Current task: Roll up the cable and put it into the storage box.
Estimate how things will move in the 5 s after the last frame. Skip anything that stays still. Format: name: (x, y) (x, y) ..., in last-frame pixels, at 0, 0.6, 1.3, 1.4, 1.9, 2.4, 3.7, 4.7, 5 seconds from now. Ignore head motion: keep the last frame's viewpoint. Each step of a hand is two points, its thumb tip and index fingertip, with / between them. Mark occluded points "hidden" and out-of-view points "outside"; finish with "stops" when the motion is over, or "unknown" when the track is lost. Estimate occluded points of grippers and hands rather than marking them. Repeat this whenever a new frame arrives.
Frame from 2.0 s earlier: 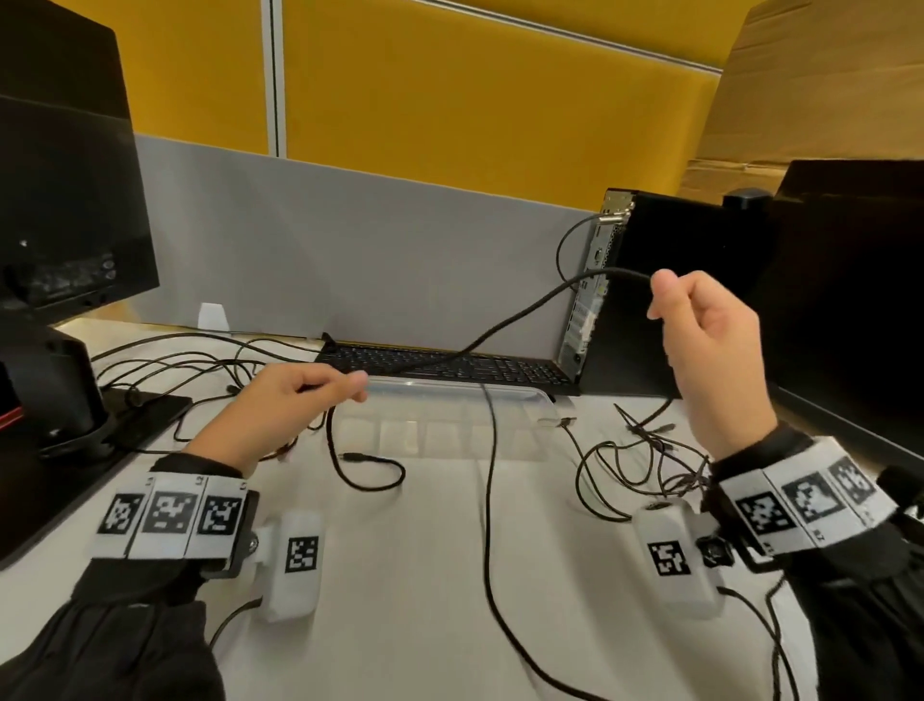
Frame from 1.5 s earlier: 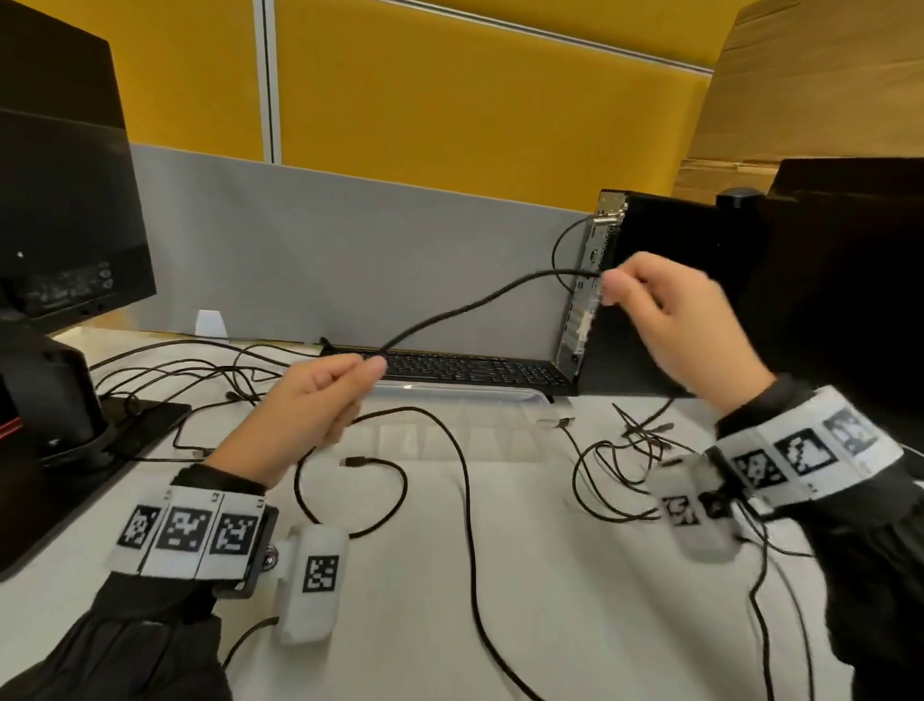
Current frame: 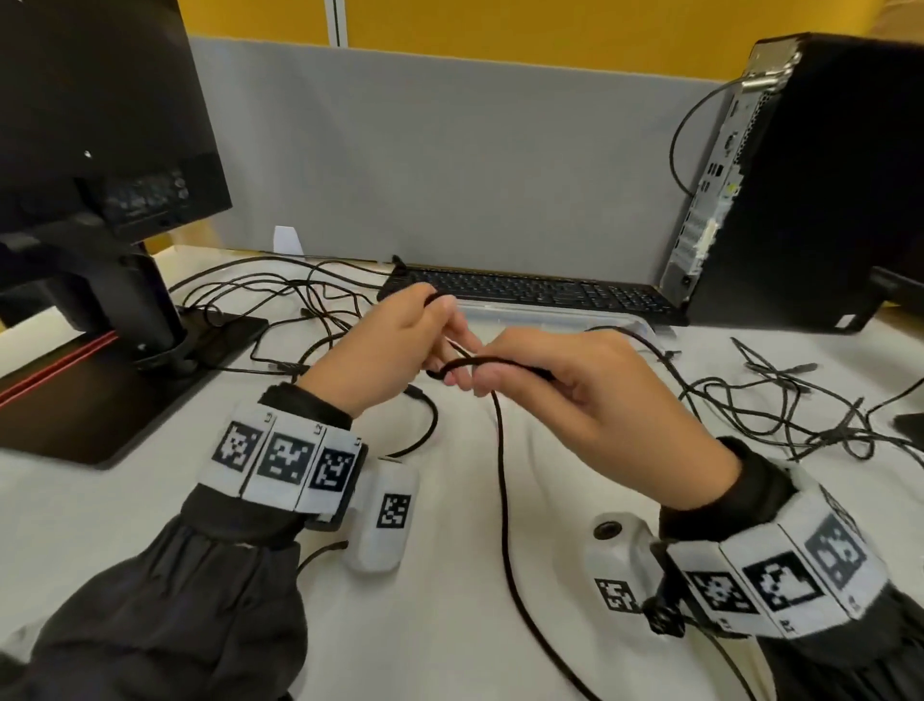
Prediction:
thick black cable: (484, 361) (462, 277) (619, 167) (605, 192) (490, 253) (466, 251) (504, 151) outside (460, 7)
left hand: (450, 295)/(465, 329) (458, 267)/(513, 285) (572, 203)/(623, 257) (599, 189)/(669, 226) (446, 114)/(487, 105) (363, 61)/(363, 94) outside/(252, 61) (296, 40)/(303, 81) (256, 9)/(273, 44)
right hand: (472, 363)/(466, 382) (497, 249)/(462, 256) (714, 69)/(712, 64) (647, 129)/(628, 120) (521, 298)/(509, 331) (537, 321)/(536, 349) (675, 198)/(646, 219) outside outside/(559, 36)

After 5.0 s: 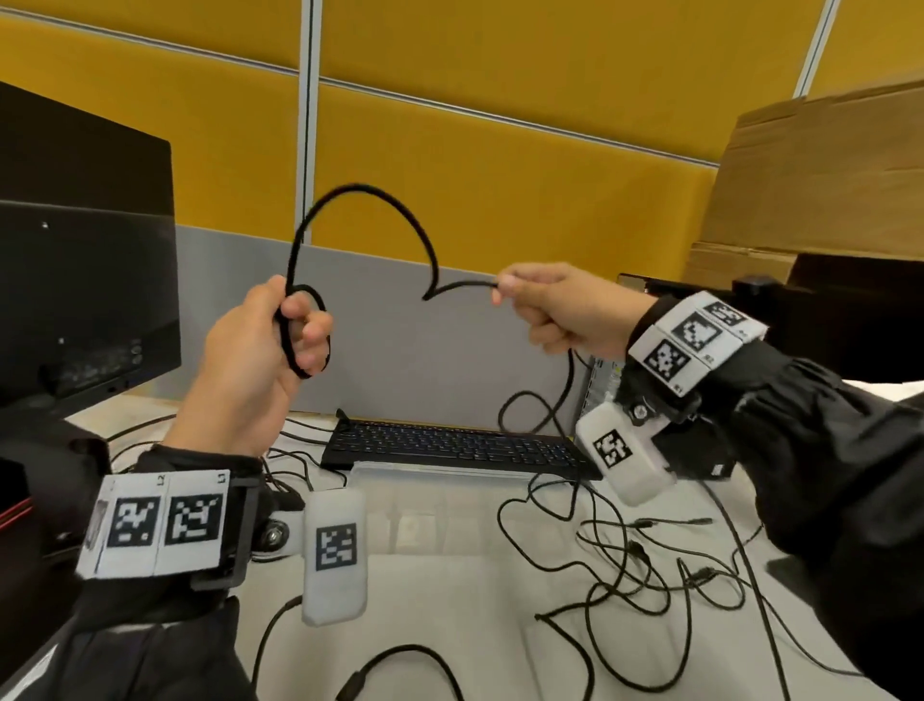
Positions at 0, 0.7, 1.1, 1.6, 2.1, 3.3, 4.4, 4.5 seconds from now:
thick black cable: (430, 289) (438, 295) (450, 307) (385, 407) (288, 425) (422, 395) (429, 379) (420, 384)
left hand: (279, 279)/(294, 313) (233, 288)/(253, 314) (437, 314)/(442, 356) (278, 290)/(288, 311) (264, 302)/(280, 322) (337, 311)/(344, 328) (268, 311)/(279, 319) (222, 320)/(220, 319)
right hand: (499, 280)/(496, 306) (575, 366)/(585, 395) (463, 381)/(471, 418) (545, 488)/(585, 507) (628, 471)/(646, 498) (554, 498)/(526, 437) unknown

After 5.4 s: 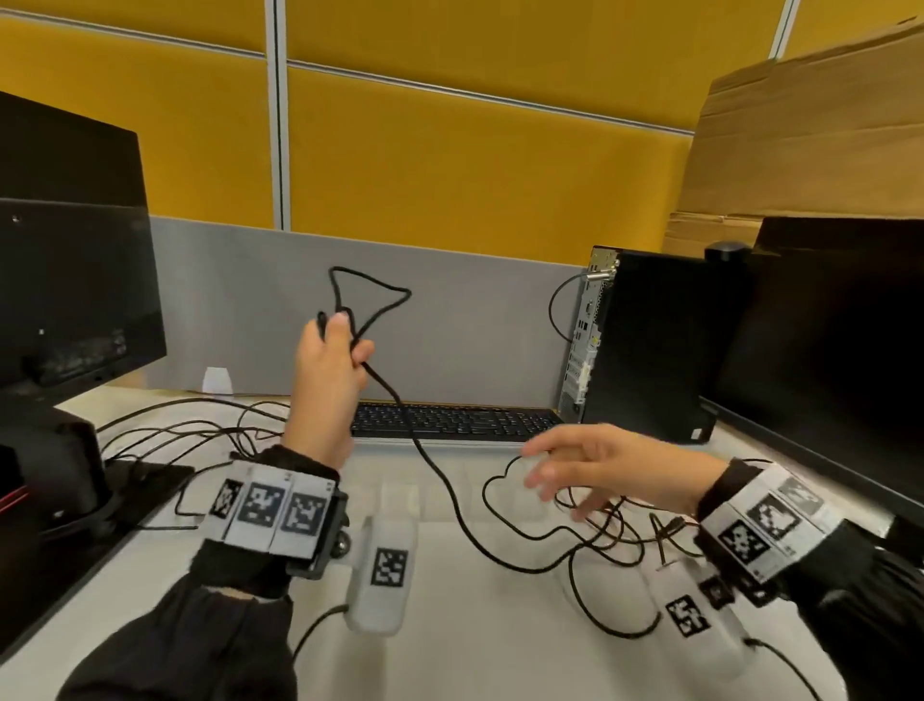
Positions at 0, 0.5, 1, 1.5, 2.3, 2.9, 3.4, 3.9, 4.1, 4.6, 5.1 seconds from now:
thick black cable: (419, 441) (429, 394) (386, 442) (487, 305) (433, 408) (393, 390) (457, 380) (506, 407) (472, 329) (431, 388) (433, 360)
left hand: (342, 314)/(349, 330) (365, 383)/(367, 410) (356, 369)/(364, 398) (472, 313)/(523, 318) (427, 314)/(435, 310) (312, 265)/(312, 277) (431, 386)/(429, 423) (498, 395)/(505, 432) (471, 321)/(527, 339) (408, 350)/(408, 374) (401, 339)/(386, 369)
right hand: (535, 479)/(515, 459) (524, 354)/(519, 389) (561, 346)/(580, 311) (520, 329)/(494, 333) (438, 430)/(421, 460) (467, 455)/(478, 480) (549, 326)/(531, 337) (617, 301)/(602, 305) (531, 356)/(520, 374) (464, 394)/(464, 415) (501, 376)/(513, 402)

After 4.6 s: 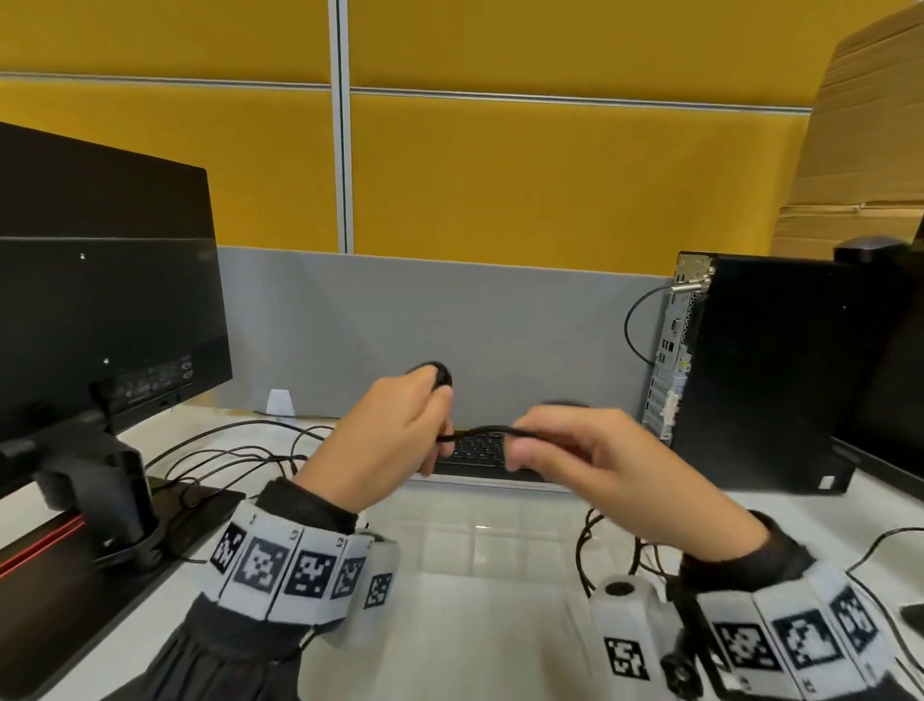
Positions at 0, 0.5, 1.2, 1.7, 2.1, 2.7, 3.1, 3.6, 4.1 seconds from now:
thick black cable: (469, 432) (474, 397) (495, 357) (465, 365) (521, 352) (489, 404) (466, 381) (422, 395) (528, 398)
left hand: (445, 384)/(447, 411) (434, 374)/(415, 409) (338, 324)/(357, 366) (442, 332)/(456, 374) (501, 336)/(553, 376) (370, 342)/(352, 389) (190, 320)/(195, 381) (352, 308)/(377, 358) (527, 351)/(606, 388)
right hand: (505, 446)/(505, 472) (560, 416)/(574, 449) (773, 389)/(782, 406) (503, 432)/(480, 386) (534, 391)/(515, 379) (613, 411)/(627, 448) (762, 393)/(769, 421) (487, 456)/(472, 460) (529, 430)/(522, 459)

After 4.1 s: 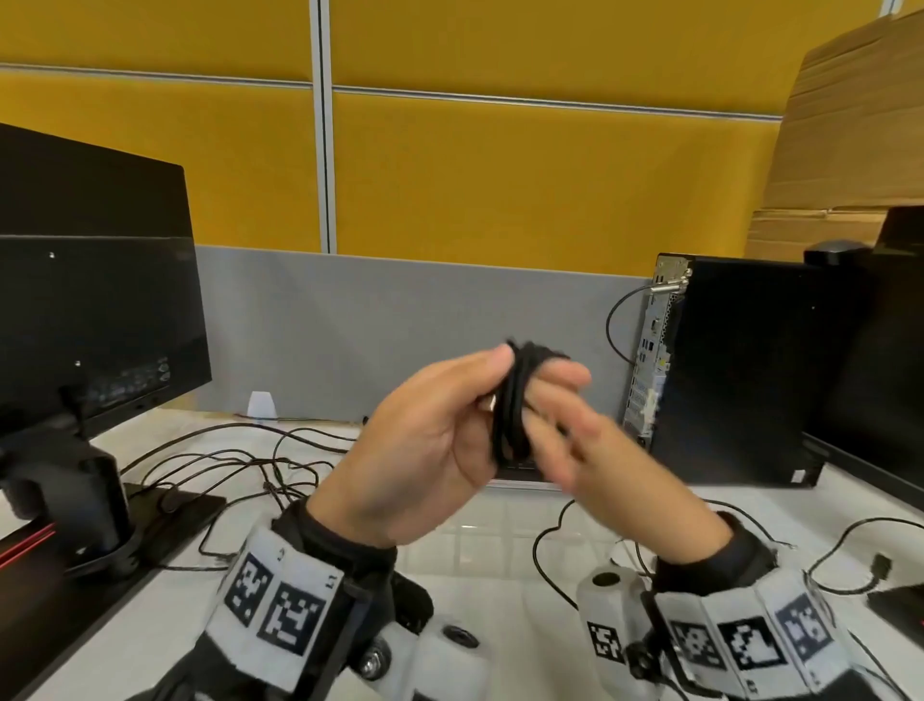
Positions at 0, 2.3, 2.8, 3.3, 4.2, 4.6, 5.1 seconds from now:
thick black cable: (513, 397) (534, 383) (526, 394) (489, 376) (413, 321) (402, 347) (465, 366)
left hand: (511, 351)/(588, 387) (623, 471)/(553, 410) (559, 408)/(516, 429) (464, 335)/(489, 346) (233, 293)/(238, 310) (365, 303)/(377, 319) (409, 297)/(433, 302)
right hand: (513, 429)/(507, 458) (539, 451)/(538, 436) (499, 461)/(506, 470) (535, 379)/(532, 378) (637, 324)/(615, 342) (566, 377)/(563, 410) (516, 426)/(521, 425)

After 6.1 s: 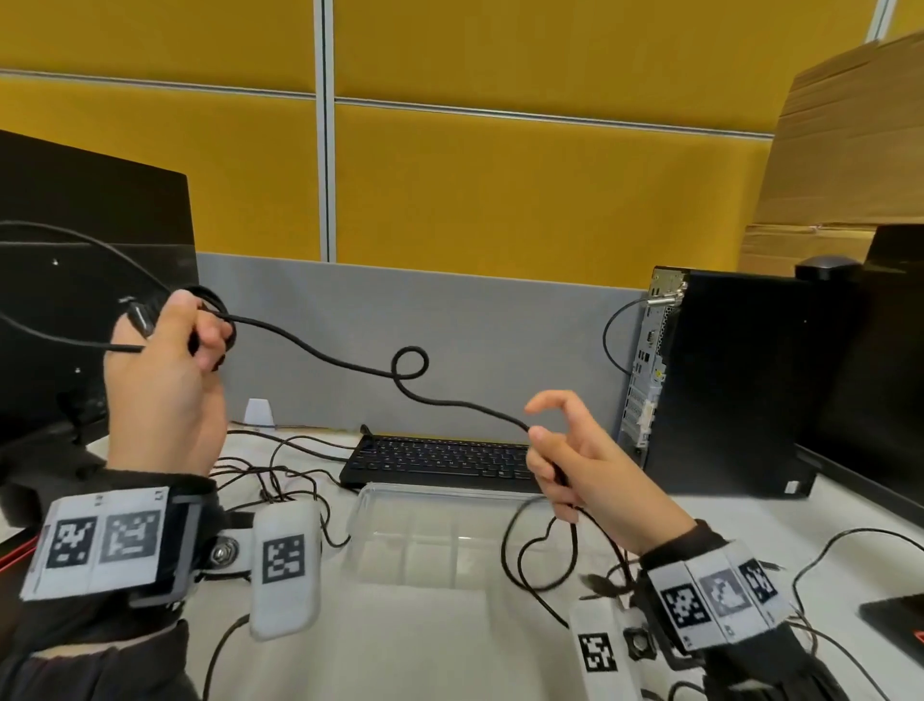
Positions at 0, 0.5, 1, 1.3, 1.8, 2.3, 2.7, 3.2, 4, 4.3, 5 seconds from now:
thick black cable: (361, 369) (379, 365) (380, 372) (395, 384) (408, 369) (409, 385) (413, 397) (476, 420) (411, 354) (436, 387) (479, 399)
left hand: (190, 298)/(183, 302) (178, 315)/(176, 320) (350, 328)/(351, 351) (328, 314)/(333, 343) (220, 322)/(220, 336) (298, 331)/(309, 349) (426, 396)/(407, 413) (501, 437)/(482, 464) (383, 321)/(425, 301) (435, 363)/(470, 393) (475, 378)/(463, 419)
right hand: (531, 428)/(517, 421) (538, 426)/(507, 415) (601, 376)/(582, 381) (679, 355)/(655, 364) (753, 331)/(740, 313) (781, 363)/(754, 371) (631, 342)/(608, 333) (602, 363)/(584, 407) (465, 491)/(438, 483) (521, 428)/(511, 424) (563, 399)/(553, 396)

